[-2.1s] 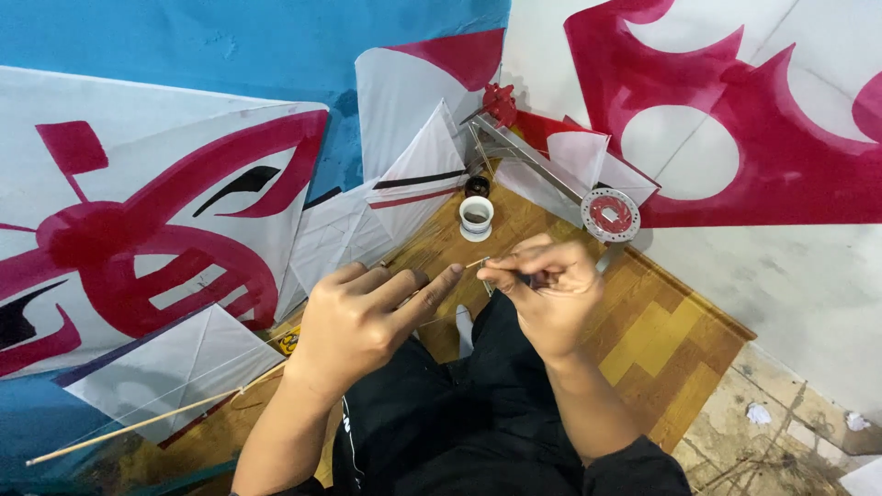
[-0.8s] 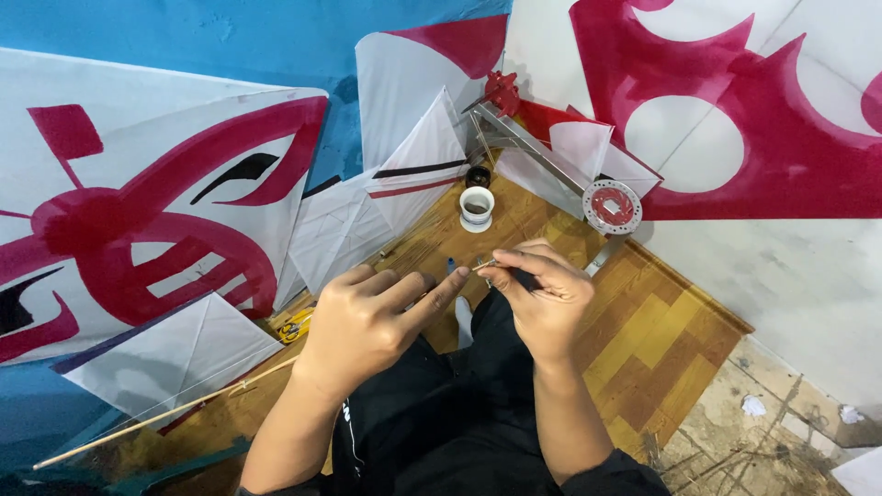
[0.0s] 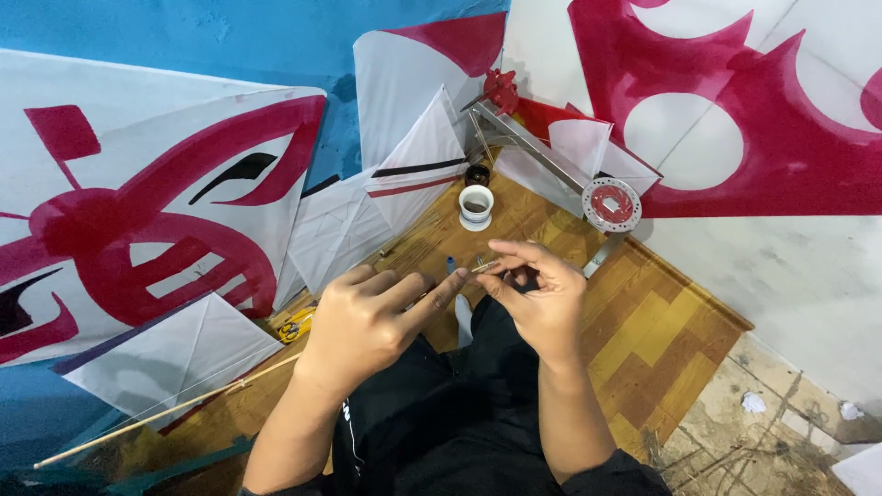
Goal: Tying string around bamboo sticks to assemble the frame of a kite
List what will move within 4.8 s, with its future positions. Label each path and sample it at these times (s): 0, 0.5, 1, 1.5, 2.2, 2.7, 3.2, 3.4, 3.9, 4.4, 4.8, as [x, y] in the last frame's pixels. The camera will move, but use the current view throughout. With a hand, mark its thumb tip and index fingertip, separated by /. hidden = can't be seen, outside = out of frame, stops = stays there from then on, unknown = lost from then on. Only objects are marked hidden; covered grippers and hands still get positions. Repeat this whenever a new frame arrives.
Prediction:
bamboo kite frame with string: [243, 382] [244, 377] [236, 377] [230, 381] [254, 353] [266, 331] [252, 316] [242, 316] [247, 328] [188, 325] [123, 317]
left hand: [438, 286]/[456, 277] [429, 266]/[451, 249] [416, 239]/[441, 220] [411, 239]/[438, 224] [417, 238]/[437, 227] [456, 221]/[468, 208] [448, 208]/[449, 216] [452, 202]/[455, 211] [462, 207]/[464, 210] [398, 151]/[401, 145] [407, 191]/[413, 184]
right hand: [471, 273]/[488, 248] [476, 273]/[474, 267] [479, 275]/[470, 273] [473, 291]/[468, 297] [479, 254]/[463, 234] [471, 241]/[448, 250] [479, 239]/[446, 246] [481, 237]/[446, 250] [484, 241]/[455, 267] [488, 245]/[464, 199] [544, 154]/[532, 72]

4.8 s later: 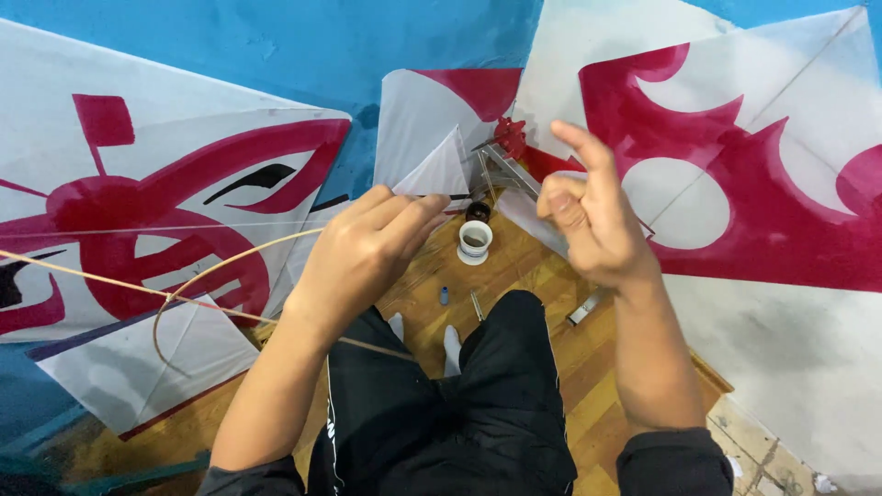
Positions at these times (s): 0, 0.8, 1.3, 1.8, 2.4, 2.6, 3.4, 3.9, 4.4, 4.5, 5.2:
bamboo kite frame with string: [171, 295] [247, 236] [230, 246] [193, 257] [223, 250] [218, 247] [240, 233] [426, 72] [451, 19] [456, 18] [439, 77]
left hand: [437, 210]/[443, 204] [460, 224]/[463, 223] [434, 184]/[434, 183] [358, 189]/[358, 179] [363, 194]/[352, 201] [367, 192]/[357, 205] [470, 167]/[464, 170] [422, 185]/[396, 154] [464, 256]/[463, 230] [465, 257]/[467, 232] [299, 283]/[311, 292]
right hand: [560, 189]/[554, 120] [480, 241]/[452, 165] [508, 193]/[482, 152] [583, 152]/[582, 149] [564, 203]/[563, 200] [559, 244]/[556, 239] [451, 356]/[444, 353] [474, 315]/[462, 315] [458, 303]/[452, 314] [455, 307]/[449, 316] [482, 327]/[467, 339]

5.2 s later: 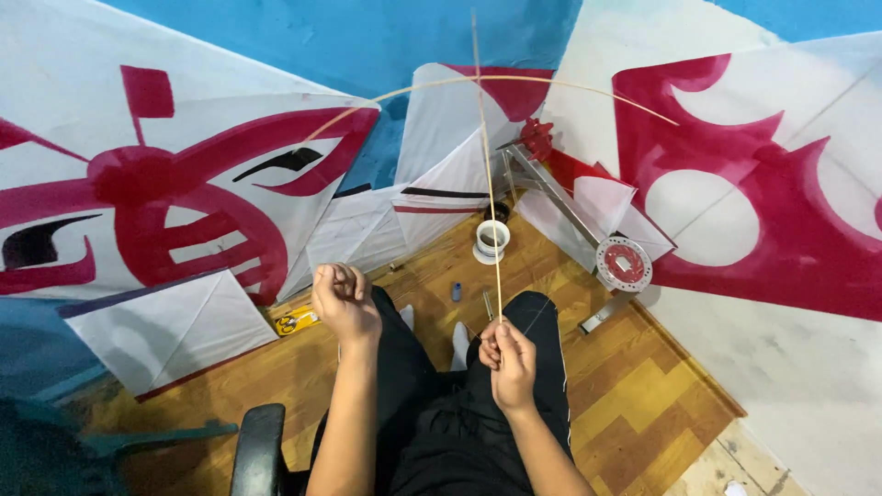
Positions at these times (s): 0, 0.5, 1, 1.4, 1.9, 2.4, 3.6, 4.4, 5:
bamboo kite frame with string: [478, 79] [435, 131] [428, 153] [423, 155] [450, 149] [452, 151] [486, 118] [548, 29] [493, 129]
left hand: [325, 269]/[336, 279] [406, 192]/[386, 180] [414, 149]/[429, 146] [410, 148]/[425, 145] [442, 151]/[439, 144] [444, 152]/[442, 146] [453, 161]/[450, 135] [426, 111]/[440, 104] [497, 153]/[493, 144]
right hand: [499, 328]/[484, 339] [524, 428]/[505, 433] outside [496, 495]/[488, 487] [520, 484]/[527, 484] [528, 492]/[516, 490] [497, 470]/[485, 474] [470, 374]/[459, 382] [449, 394]/[433, 397]

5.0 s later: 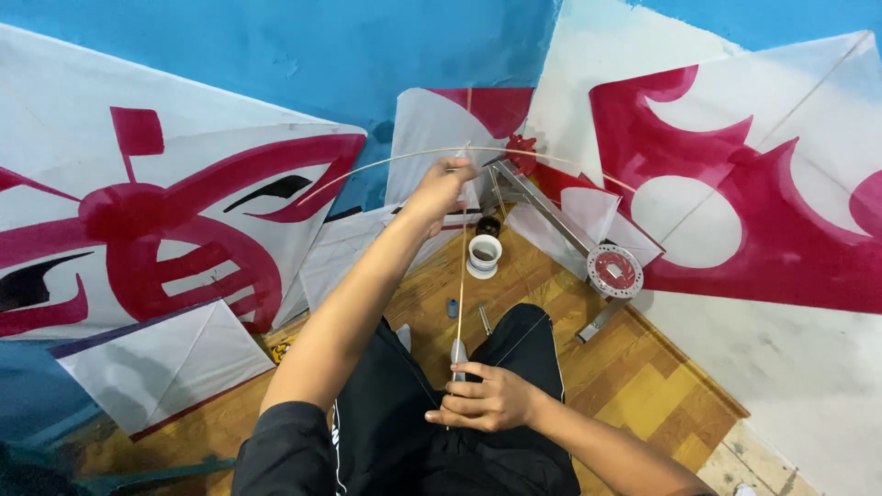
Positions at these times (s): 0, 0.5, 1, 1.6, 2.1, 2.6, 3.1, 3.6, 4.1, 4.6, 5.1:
bamboo kite frame with string: [466, 149] [443, 128] [472, 140] [488, 191] [488, 192] [487, 193] [513, 163] [573, 105] [502, 150] [434, 113] [403, 128]
left hand: [473, 171]/[469, 163] [436, 139]/[450, 135] [465, 149]/[472, 143] [485, 199]/[492, 193] [486, 199]/[495, 191] [484, 198]/[494, 195] [474, 213]/[475, 183] [315, 283]/[310, 308] [465, 148]/[470, 123] [399, 109]/[410, 103] [371, 125]/[377, 123]
right hand: [441, 409]/[425, 412] [441, 420]/[425, 421] [493, 271]/[490, 272] [507, 194]/[495, 197] [512, 194]/[496, 195] [512, 199]/[495, 196] [531, 168]/[517, 164] [585, 112]/[577, 109] [521, 155]/[510, 150] [560, 303]/[505, 293] [501, 478]/[487, 467]

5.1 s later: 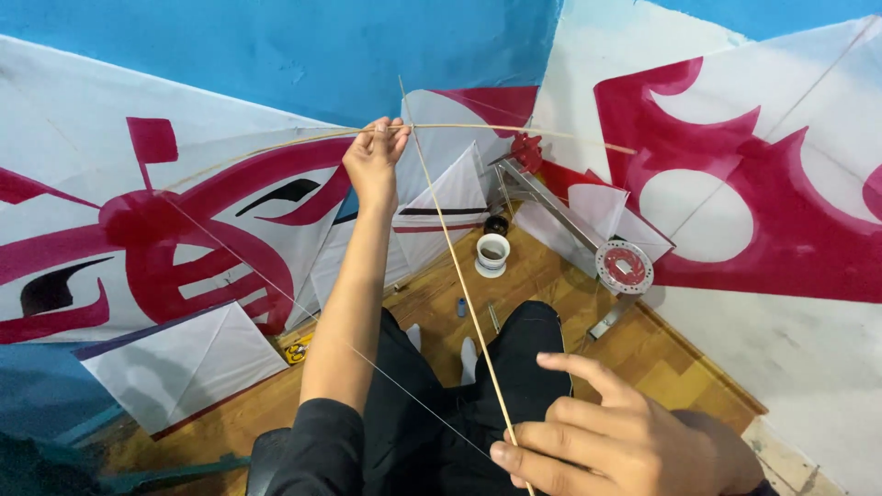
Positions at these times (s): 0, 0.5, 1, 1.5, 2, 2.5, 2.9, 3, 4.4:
bamboo kite frame with string: [412, 125] [444, 148] [443, 150] [445, 155] [488, 88] [483, 31] [444, 134] [442, 136] [476, 214]
left hand: [380, 123]/[387, 122] [423, 153]/[421, 143] [422, 154]/[420, 149] [423, 158]/[424, 153] [343, 216]/[337, 215] [467, 179]/[459, 158] [442, 153]/[463, 140] [438, 147]/[460, 138] [477, 218]/[491, 237]
right hand: [513, 468]/[499, 458] [499, 466]/[491, 473] [491, 474]/[502, 475] [491, 472]/[501, 473] [501, 360]/[490, 359] [471, 343]/[455, 336] [458, 361]/[452, 356] [459, 367]/[450, 357] [496, 216]/[483, 214]

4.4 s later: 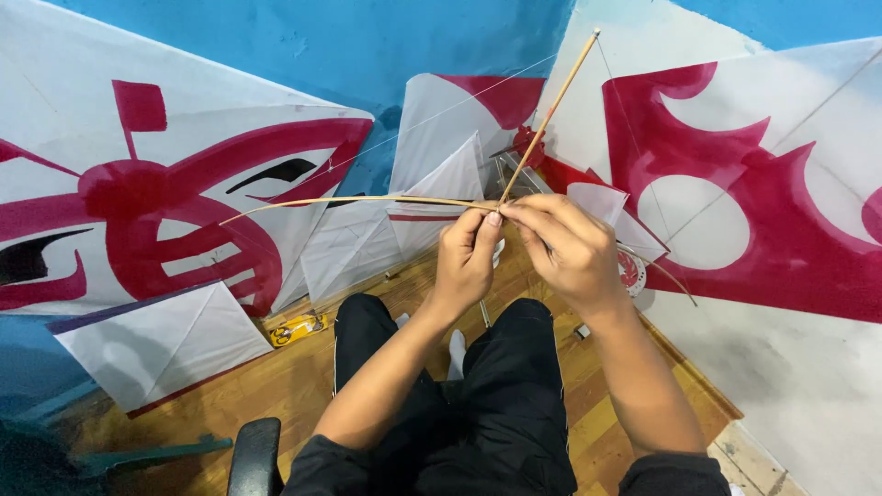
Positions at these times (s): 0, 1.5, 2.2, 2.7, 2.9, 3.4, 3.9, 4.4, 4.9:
bamboo kite frame with string: [499, 207] [451, 116] [445, 74] [481, 64] [568, 68] [471, 82] [477, 106] [442, 132] [435, 186]
left hand: [500, 211]/[512, 232] [451, 129]/[477, 120] [462, 191]/[476, 183] [448, 232]/[467, 225] [454, 304]/[474, 299] [466, 321]/[475, 306] [483, 299]/[491, 287] [414, 333]/[473, 237] [419, 186]/[406, 172]
right hand: [520, 210]/[507, 207] [461, 351]/[453, 349] [473, 355]/[458, 340] [470, 356]/[460, 348] [470, 354]/[460, 346] [462, 360]/[452, 352] [485, 359]/[478, 346] [519, 372]/[512, 358] [514, 433]/[510, 427]

